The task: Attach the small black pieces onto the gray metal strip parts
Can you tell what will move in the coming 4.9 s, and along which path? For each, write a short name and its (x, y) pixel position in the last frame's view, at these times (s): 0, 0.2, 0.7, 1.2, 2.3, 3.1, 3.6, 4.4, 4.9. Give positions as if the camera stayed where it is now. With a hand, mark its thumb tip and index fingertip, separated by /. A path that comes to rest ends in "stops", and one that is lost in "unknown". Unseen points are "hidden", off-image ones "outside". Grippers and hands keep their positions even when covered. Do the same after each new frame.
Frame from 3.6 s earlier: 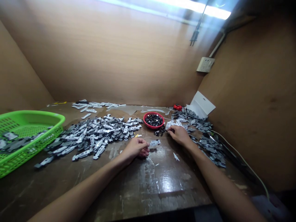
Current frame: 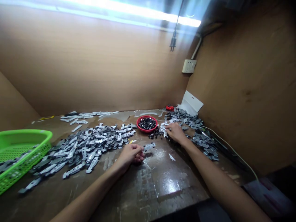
gray metal strip: (149, 146) (149, 146) (150, 146) (148, 147) (146, 147) (146, 147) (134, 131) hidden hidden
small white plate: hidden hidden (165, 127) (150, 141) (147, 145) (147, 147) (134, 130) hidden hidden
left hand: (146, 148)/(144, 152) (146, 148)/(144, 152) (146, 148)/(144, 152) (145, 148)/(143, 152) (143, 147)/(143, 151) (144, 148)/(143, 151) (132, 137)/(132, 137) (135, 140)/(136, 138) (143, 144)/(145, 144)
right hand: (167, 130)/(165, 130) (166, 132)/(166, 134) (167, 129)/(166, 129) (155, 138)/(155, 137) (151, 141)/(151, 141) (151, 143)/(155, 147) (166, 127)/(164, 127) unknown

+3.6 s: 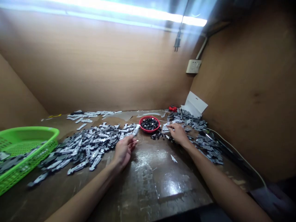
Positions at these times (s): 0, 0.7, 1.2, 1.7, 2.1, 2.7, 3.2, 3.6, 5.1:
gray metal strip: hidden hidden (162, 130) (149, 142) (149, 145) (147, 142) (146, 146) stops
left hand: (134, 137)/(134, 137) (137, 140)/(138, 138) (146, 144)/(147, 144) (149, 152)/(149, 146) (145, 147)/(144, 149) (144, 144)/(143, 147) (144, 145)/(143, 151) stops

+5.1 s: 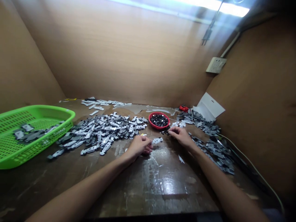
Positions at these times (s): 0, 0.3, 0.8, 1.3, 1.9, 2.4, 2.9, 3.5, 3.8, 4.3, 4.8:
gray metal strip: (157, 141) (157, 141) (155, 142) (155, 143) (158, 142) (158, 153) (159, 154) (159, 153) (163, 153) (162, 148) (162, 147)
left hand: (154, 141)/(152, 145) (154, 141)/(152, 146) (155, 141)/(154, 146) (155, 141)/(154, 146) (155, 142)/(153, 146) (160, 151)/(157, 155) (160, 151)/(157, 155) (160, 151)/(157, 155) (160, 151)/(156, 155) (158, 147)/(155, 151) (158, 146)/(155, 149)
right hand: (170, 132)/(169, 132) (169, 133)/(168, 132) (158, 144)/(156, 144) (158, 143)/(155, 142) (170, 131)/(166, 131) (161, 149)/(158, 150) (161, 150)/(158, 151) (163, 147)/(158, 147) (181, 131)/(178, 131) (180, 129)/(178, 128) (179, 129)/(177, 127)

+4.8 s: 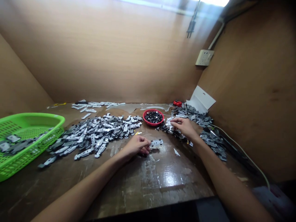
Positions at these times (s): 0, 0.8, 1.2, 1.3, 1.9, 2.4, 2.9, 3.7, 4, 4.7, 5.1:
gray metal strip: (156, 143) (153, 140) (153, 141) (153, 141) (152, 138) (152, 138) (152, 137) (152, 137) (152, 140) hidden hidden
small white plate: (169, 123) (154, 138) (153, 139) (153, 140) (153, 136) (153, 137) (152, 137) (152, 137) (152, 140) hidden hidden
left hand: (152, 142)/(150, 146) (151, 140)/(149, 144) (151, 140)/(149, 144) (151, 140)/(149, 144) (150, 138)/(149, 143) (151, 138)/(149, 142) (152, 137)/(148, 137) (151, 138)/(152, 137) (153, 140)/(152, 139) (138, 127)/(147, 127) (152, 137)/(151, 133)
right hand: (172, 123)/(170, 122) (159, 135)/(157, 133) (159, 135)/(156, 134) (158, 136)/(156, 135) (158, 133)/(156, 132) (158, 134)/(159, 139) (156, 135)/(158, 141) (155, 138)/(152, 138) (154, 139)/(155, 141) (184, 125)/(184, 126) (172, 123)/(170, 122)

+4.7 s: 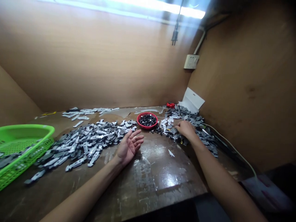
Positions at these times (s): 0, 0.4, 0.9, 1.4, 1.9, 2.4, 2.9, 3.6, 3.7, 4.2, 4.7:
gray metal strip: hidden (162, 123) (143, 142) (148, 142) (146, 138) (147, 139) stops
left hand: (132, 132)/(140, 131) (145, 141)/(145, 136) (144, 139)/(139, 136) (145, 144)/(142, 146) (142, 141)/(141, 143) (144, 142)/(141, 145) stops
right hand: (177, 126)/(177, 127) (165, 125)/(162, 124) (147, 143)/(146, 140) (159, 131)/(158, 133) (161, 133)/(160, 133) (159, 131)/(158, 132) (152, 140)/(151, 139) (162, 130)/(161, 130) (163, 131)/(162, 131) (162, 133)/(161, 133) (157, 134)/(157, 134)

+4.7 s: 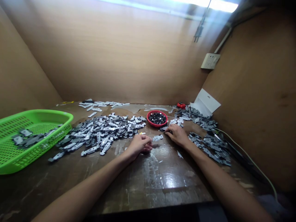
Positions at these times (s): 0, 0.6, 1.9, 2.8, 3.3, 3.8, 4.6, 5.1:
small white plate: hidden hidden hidden hidden hidden hidden (172, 122) (161, 136)
right hand: (167, 133)/(166, 133) (163, 133)/(162, 133) (159, 142)/(156, 139) (158, 143)/(155, 142) (180, 124)/(176, 123) (176, 130)/(174, 130) (173, 125)/(170, 124) (165, 131)/(165, 131)

